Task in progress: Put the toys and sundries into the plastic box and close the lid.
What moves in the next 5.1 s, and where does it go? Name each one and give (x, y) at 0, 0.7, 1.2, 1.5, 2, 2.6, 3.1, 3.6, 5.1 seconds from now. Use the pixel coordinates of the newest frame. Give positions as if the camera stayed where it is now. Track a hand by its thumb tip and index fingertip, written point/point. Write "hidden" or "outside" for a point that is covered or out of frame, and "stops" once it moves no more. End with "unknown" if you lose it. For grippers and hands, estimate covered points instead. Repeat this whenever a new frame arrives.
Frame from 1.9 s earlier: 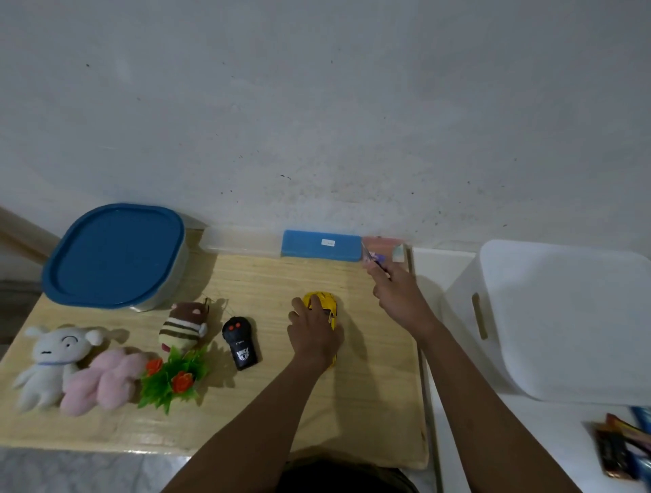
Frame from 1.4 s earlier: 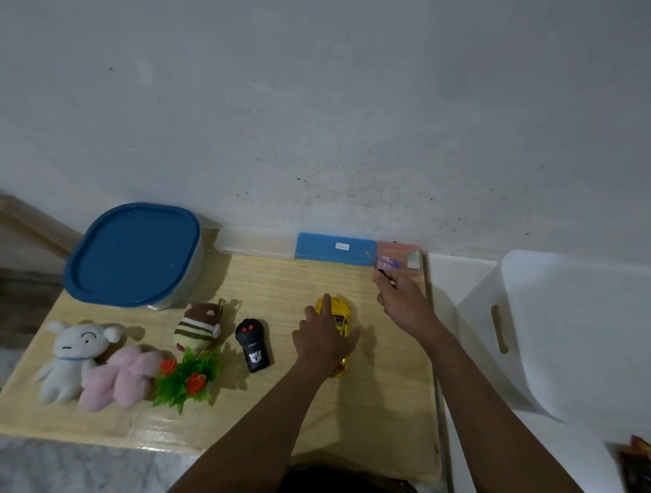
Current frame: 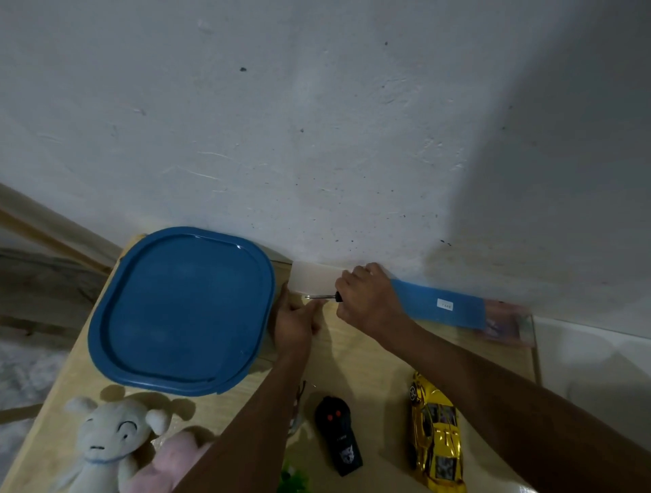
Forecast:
small black-handled screwdriver: (332, 297) (354, 273) (337, 286) (335, 295) (342, 296) (342, 296) (342, 296) (342, 296) hidden
clear plastic pencil case: (325, 282) (329, 283) (330, 285) (334, 284) (336, 289) (338, 283) (344, 284) (344, 284) hidden
blue plastic lid: (182, 310) (182, 310) (182, 310) (182, 310) (182, 310) (182, 310) (182, 310) (184, 317) (141, 362)
left hand: (323, 298)/(302, 284) (302, 287)/(291, 280) (299, 289)/(287, 280) (297, 290)/(286, 281) (297, 285)/(295, 294) (298, 280)/(284, 280) (326, 300)/(326, 296) (94, 332)/(61, 314) (87, 328)/(110, 346)
right hand: (345, 302)/(351, 292) (355, 277)/(363, 282) (339, 293)/(342, 284) (349, 297)/(347, 287) (351, 307)/(353, 295) (356, 303)/(351, 289) (370, 326)/(364, 311) (228, 401)/(217, 352) (260, 375)/(259, 364)

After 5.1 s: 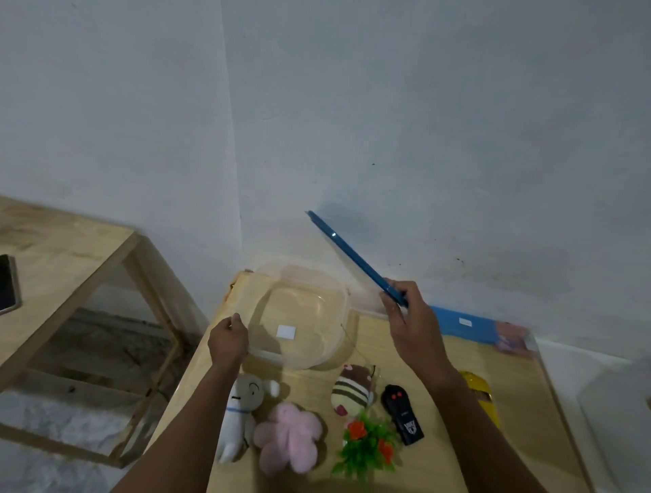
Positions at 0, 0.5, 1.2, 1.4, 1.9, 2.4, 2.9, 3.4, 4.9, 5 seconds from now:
blue plastic lid: (356, 258) (422, 340) (406, 350) stops
white dog plush: (240, 411) (240, 411) (240, 411) (240, 411) (240, 411) (240, 411) (240, 411) (240, 411) (256, 398) (255, 398)
pink flower plush: (288, 437) (288, 437) (288, 437) (288, 437) (288, 437) (288, 437) (288, 437) (288, 437) (302, 432) (301, 432)
striped bee plush: (352, 390) (352, 390) (352, 390) (348, 374) (348, 367) (384, 370) (414, 415) (411, 429) outside outside
artificial plant with orange flowers: (365, 446) (365, 446) (365, 446) (365, 446) (365, 446) (365, 446) (365, 446) (365, 446) (353, 426) (351, 420)
left hand: (235, 313)/(245, 328) (239, 312)/(248, 323) (281, 376)/(254, 367) (311, 410)/(272, 390) (319, 428)/(265, 405) (321, 428)/(268, 398) (320, 428)/(268, 399) (318, 427)/(266, 398) (319, 428)/(273, 403) (319, 429)/(273, 405)
right hand: (382, 298)/(383, 289) (434, 396)/(422, 373) (351, 388)/(364, 376) (333, 378)/(359, 357) (336, 380)/(355, 350) (368, 379)/(382, 348) (410, 384)/(403, 359) (401, 399)/(394, 372) (352, 458)/(368, 429) (349, 451)/(360, 429)

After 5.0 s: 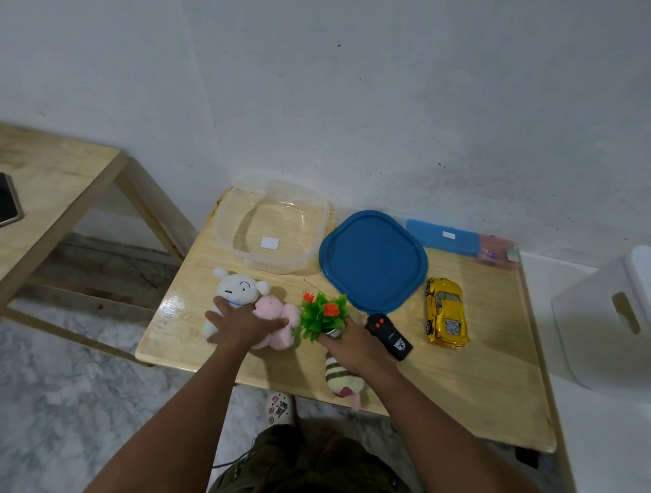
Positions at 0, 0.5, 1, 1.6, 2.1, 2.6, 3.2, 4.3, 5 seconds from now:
white dog plush: (235, 296) (243, 290) (217, 200) (253, 216) (252, 221) (252, 221) (252, 221) (252, 221) (262, 214)
pink flower plush: (276, 322) (273, 316) (244, 230) (263, 242) stops
striped bee plush: (344, 374) (341, 372) (321, 270) (292, 241) (284, 255) (284, 242) (298, 244) stops
artificial plant with orange flowers: (322, 315) (323, 317) (316, 210) (283, 193) (281, 210) (289, 215) stops
black remote control: (389, 335) (389, 335) (389, 335) (389, 335) hidden hidden (387, 339) (333, 210) (306, 201)
left hand: (292, 320)/(253, 303) (289, 318)/(261, 301) (259, 235)/(245, 226) (265, 229)/(260, 231) (222, 222)/(221, 194) (221, 225)/(221, 194) (217, 223)/(217, 213) (219, 151)/(232, 162) (249, 203)/(259, 198)
right hand: (313, 333)/(328, 320) (315, 339)/(321, 321) (307, 232)/(313, 221) (275, 202)/(294, 196) (276, 219)/(303, 196) (277, 234)/(288, 233) (362, 303)/(384, 292) (316, 222)/(331, 193) (309, 202)/(304, 189)

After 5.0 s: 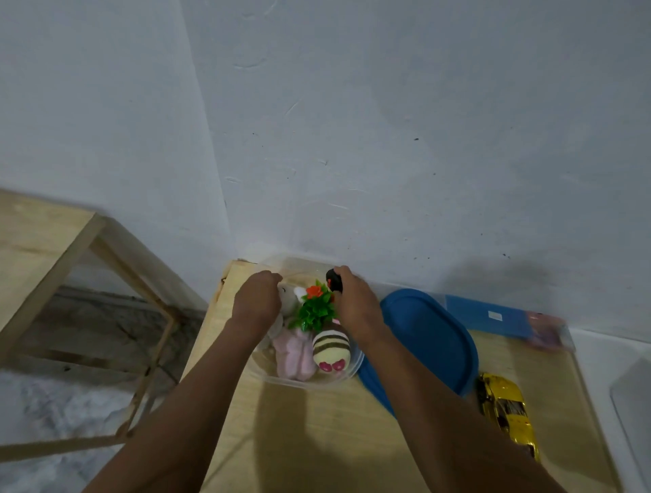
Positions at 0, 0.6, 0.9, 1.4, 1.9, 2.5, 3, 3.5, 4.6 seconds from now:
blue plastic lid: (422, 348) (422, 348) (422, 348) (419, 350) (447, 312) (308, 304) (307, 308) (304, 325) (303, 325)
left hand: (267, 290)/(278, 279) (268, 279)/(268, 258) (245, 299)/(242, 278) (246, 301)/(243, 277) (255, 285)/(246, 272) (258, 288)/(249, 269) (252, 287)/(243, 268) (249, 303)/(244, 288) (255, 284)/(257, 269)
right hand: (343, 290)/(335, 271) (358, 294)/(356, 284) (409, 367)/(437, 357) (452, 396)/(473, 390) (539, 353)/(532, 346) (371, 314)/(365, 311) (365, 315)/(360, 315) (358, 332)/(359, 346) (363, 299)/(364, 280)

